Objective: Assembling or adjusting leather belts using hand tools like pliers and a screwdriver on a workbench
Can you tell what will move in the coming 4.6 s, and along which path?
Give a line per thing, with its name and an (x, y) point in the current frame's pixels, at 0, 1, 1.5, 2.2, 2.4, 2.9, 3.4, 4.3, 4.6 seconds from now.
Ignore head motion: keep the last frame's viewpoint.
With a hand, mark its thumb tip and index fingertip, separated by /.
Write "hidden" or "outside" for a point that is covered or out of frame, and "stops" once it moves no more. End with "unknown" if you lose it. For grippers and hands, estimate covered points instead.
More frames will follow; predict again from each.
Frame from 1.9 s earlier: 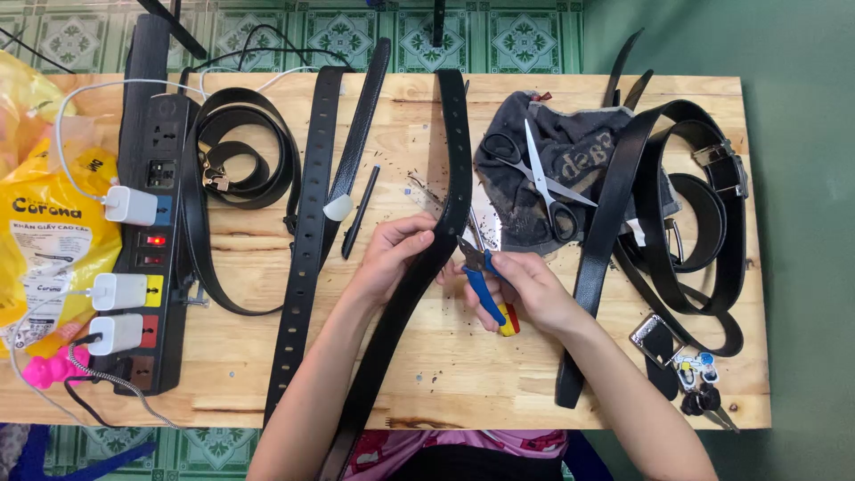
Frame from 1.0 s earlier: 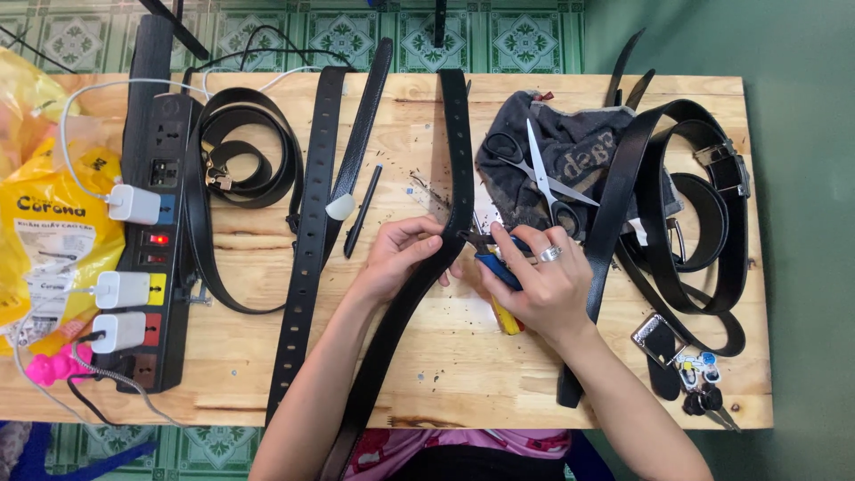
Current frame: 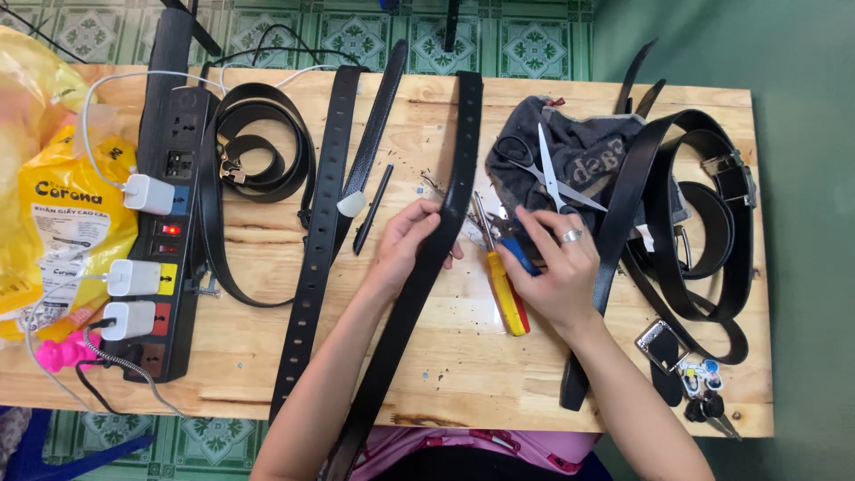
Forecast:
black leather belt strap with small holes: (433, 254) (422, 250) (412, 251) (421, 256) (419, 256) (415, 258) (412, 258) (449, 264) (452, 263)
blue-handled cutting pliers: (513, 242) (532, 227) stops
yellow and red screwdriver: (501, 281) (501, 281) (501, 274) (492, 292) (499, 301) (504, 287) (504, 284) (506, 278) (503, 272)
left hand: (436, 217)/(451, 216) (433, 213)/(435, 221) (420, 206)/(431, 220) (439, 221)/(448, 201) (442, 220)/(446, 202) (437, 214)/(441, 194) (438, 210)/(441, 192) (462, 248)/(480, 228) (474, 250)/(492, 235)
right hand: (500, 241)/(518, 207) (502, 244)/(514, 258) (476, 270)/(515, 280) (481, 286)/(479, 248) (490, 282)/(475, 243) (502, 269)/(472, 238) (504, 272)/(475, 241) (499, 259)/(502, 251) (496, 254)/(504, 251)

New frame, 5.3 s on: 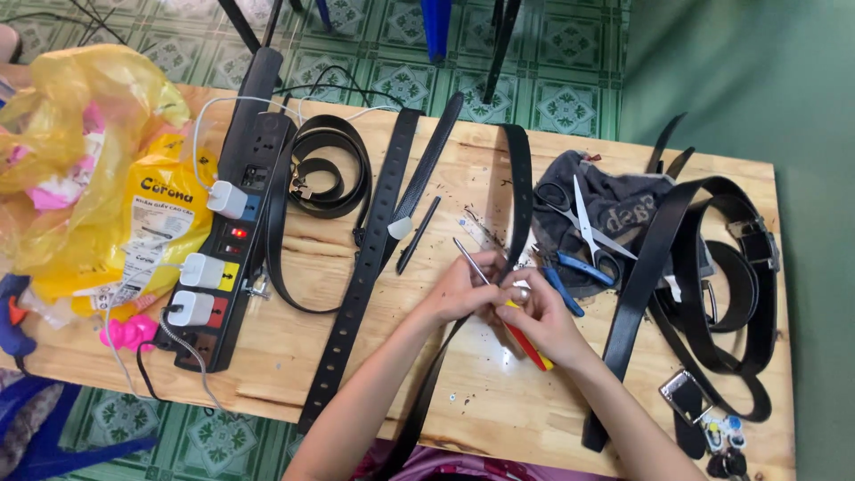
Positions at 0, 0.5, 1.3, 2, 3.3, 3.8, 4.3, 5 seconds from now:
black leather belt strap with small holes: (484, 294) (470, 300) (468, 294) (481, 286) (465, 282) (472, 276) (479, 275) (497, 281)
blue-handled cutting pliers: (562, 273) (562, 273) (562, 273) (562, 273) (549, 273) (548, 267) (549, 285) (551, 284)
yellow and red screwdriver: (514, 321) (545, 370) (645, 386) (644, 372) (651, 352) stops
left hand: (510, 300)/(513, 285) (497, 294)/(503, 281) (483, 241)/(497, 251) (487, 243)/(494, 246) (478, 246)/(482, 228) (477, 255)/(490, 228) (488, 261)/(496, 233) (505, 266)/(508, 252)
right hand: (504, 309)/(505, 284) (538, 359)/(518, 322) (630, 412)/(652, 364) (637, 391)/(652, 363) (542, 279)/(554, 253) (552, 260)/(556, 239) (538, 276)/(552, 250) (548, 265)/(554, 264)

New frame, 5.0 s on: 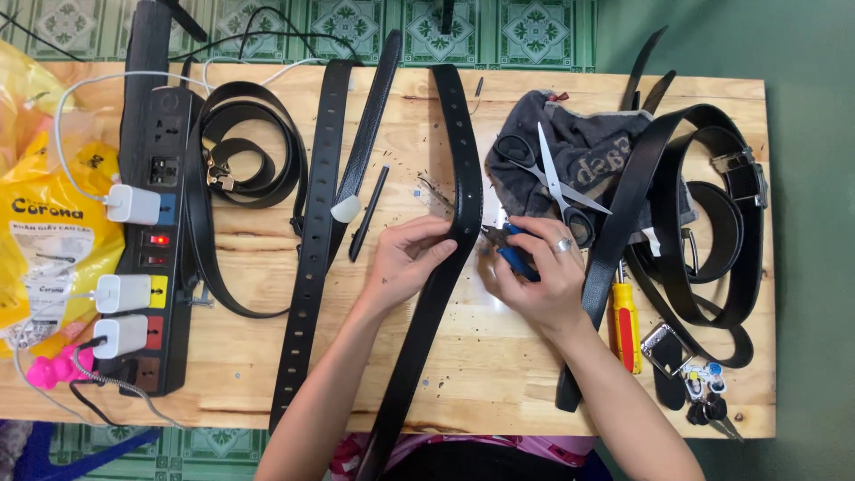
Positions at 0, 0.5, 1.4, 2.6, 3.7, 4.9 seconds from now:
black leather belt strap with small holes: (450, 261) (426, 255) stops
left hand: (458, 244)/(460, 227) (411, 211)/(433, 199) (449, 237)/(455, 224) (464, 243)/(471, 236) (458, 240)/(455, 217) (452, 230)/(450, 216)
right hand: (501, 241)/(507, 241) (510, 236)/(519, 240) (501, 248)/(509, 247) (494, 260)/(502, 259) (497, 256)/(500, 255) (505, 240)/(514, 240)

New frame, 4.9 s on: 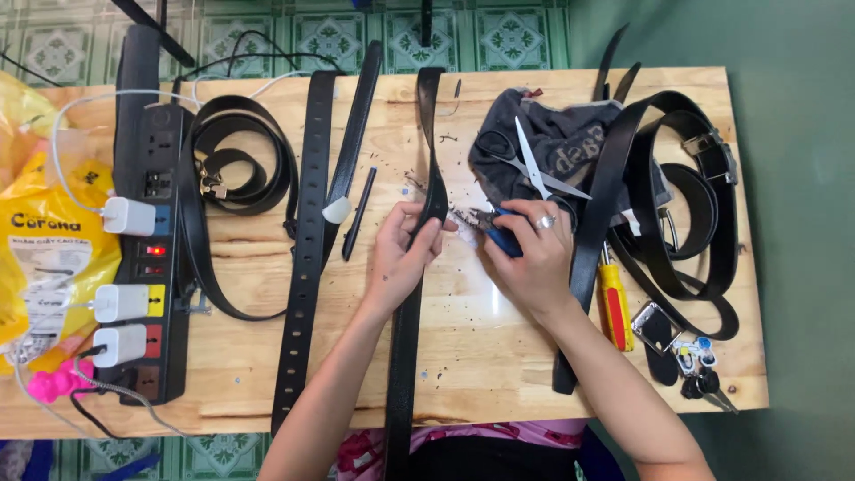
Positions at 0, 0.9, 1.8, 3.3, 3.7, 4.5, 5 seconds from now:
black leather belt strap with small holes: (415, 254) (419, 261) (446, 271) (443, 266) (444, 267) (430, 270) (438, 266)
left hand: (439, 221)/(436, 208) (437, 226)/(438, 221) (461, 267)/(466, 217) (449, 240)/(454, 212) (448, 241)/(453, 212) (457, 245)/(441, 204) (458, 258)/(450, 204)
right hand: (490, 227)/(498, 226) (489, 230)/(502, 223) (479, 244)/(486, 218) (479, 244)/(481, 246) (473, 245)/(478, 244) (482, 239)/(498, 229) (475, 244)/(488, 242)

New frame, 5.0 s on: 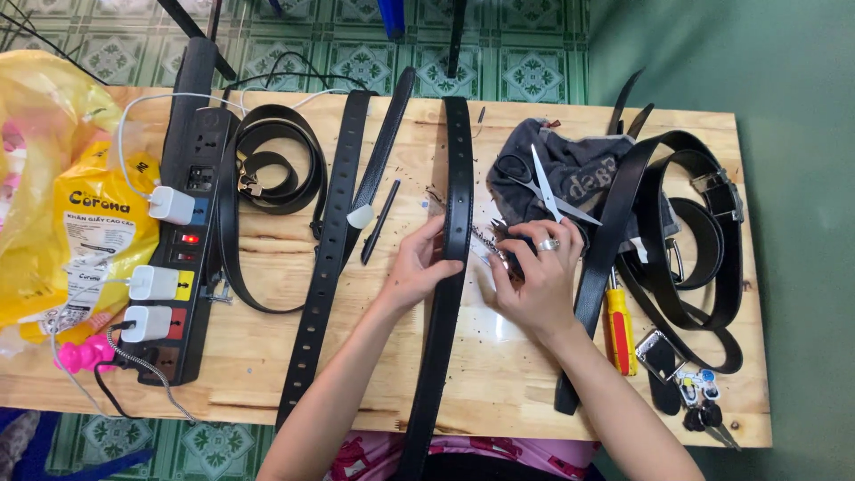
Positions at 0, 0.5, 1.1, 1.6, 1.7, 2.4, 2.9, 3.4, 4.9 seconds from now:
black leather belt strap with small holes: (450, 274) (447, 274) (444, 275) (443, 273) (443, 273) (439, 274) (436, 275) (434, 265) (426, 254)
black-handled scissors: (548, 198) (548, 198) (548, 198) (548, 198) (546, 195) (547, 199) (512, 210) (524, 219) (574, 184)
small clear plastic ruler: (481, 246) (481, 246) (481, 246) (481, 246) (481, 246) (481, 246) (481, 246) (481, 246) (466, 228)
left hand: (471, 267)/(466, 217) (442, 264)/(454, 201) (450, 267)/(454, 196) (449, 262)/(449, 196) (449, 263)/(452, 196) (444, 269)/(449, 195) (447, 250)/(452, 199) (426, 224)/(450, 201) (419, 231)/(424, 194)
right hand: (487, 253)/(500, 253) (495, 248)/(505, 251) (514, 236)/(537, 215) (531, 240)/(540, 210) (548, 240)/(555, 201) (562, 215)/(555, 207) (532, 229)/(520, 213) (527, 237)/(523, 220) (479, 250)/(480, 246)

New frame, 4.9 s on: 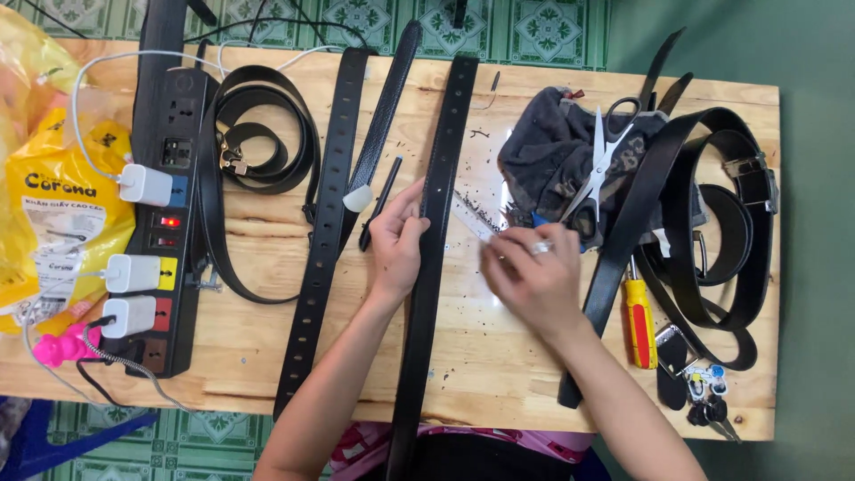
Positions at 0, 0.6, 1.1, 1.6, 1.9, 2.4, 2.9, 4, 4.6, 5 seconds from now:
black leather belt strap with small holes: (429, 247) (427, 253) (428, 258) (433, 264) (428, 264) (421, 270) (423, 272) (429, 272) (428, 268) (409, 267)
small clear plastic ruler: (474, 220) (479, 211) (478, 208) (498, 188) (497, 191) (500, 195) (511, 190) (518, 193) (517, 191) (525, 188)
left hand: (421, 222)/(428, 179) (424, 219)/(431, 168) (423, 221)/(428, 179) (431, 224)/(448, 193) (446, 227)/(444, 208) (448, 235)/(427, 193) (446, 240)/(418, 187) (450, 238)/(420, 184) (453, 239)/(425, 184) (437, 235)/(418, 185)
right hand: (488, 247)/(490, 243) (508, 241)/(501, 235) (495, 250)/(492, 231) (513, 241)/(507, 226) (519, 240)/(511, 230) (520, 241)/(513, 228) (526, 236)/(516, 230) (534, 234)/(527, 224) (536, 234)/(530, 223) (542, 233)/(539, 228)

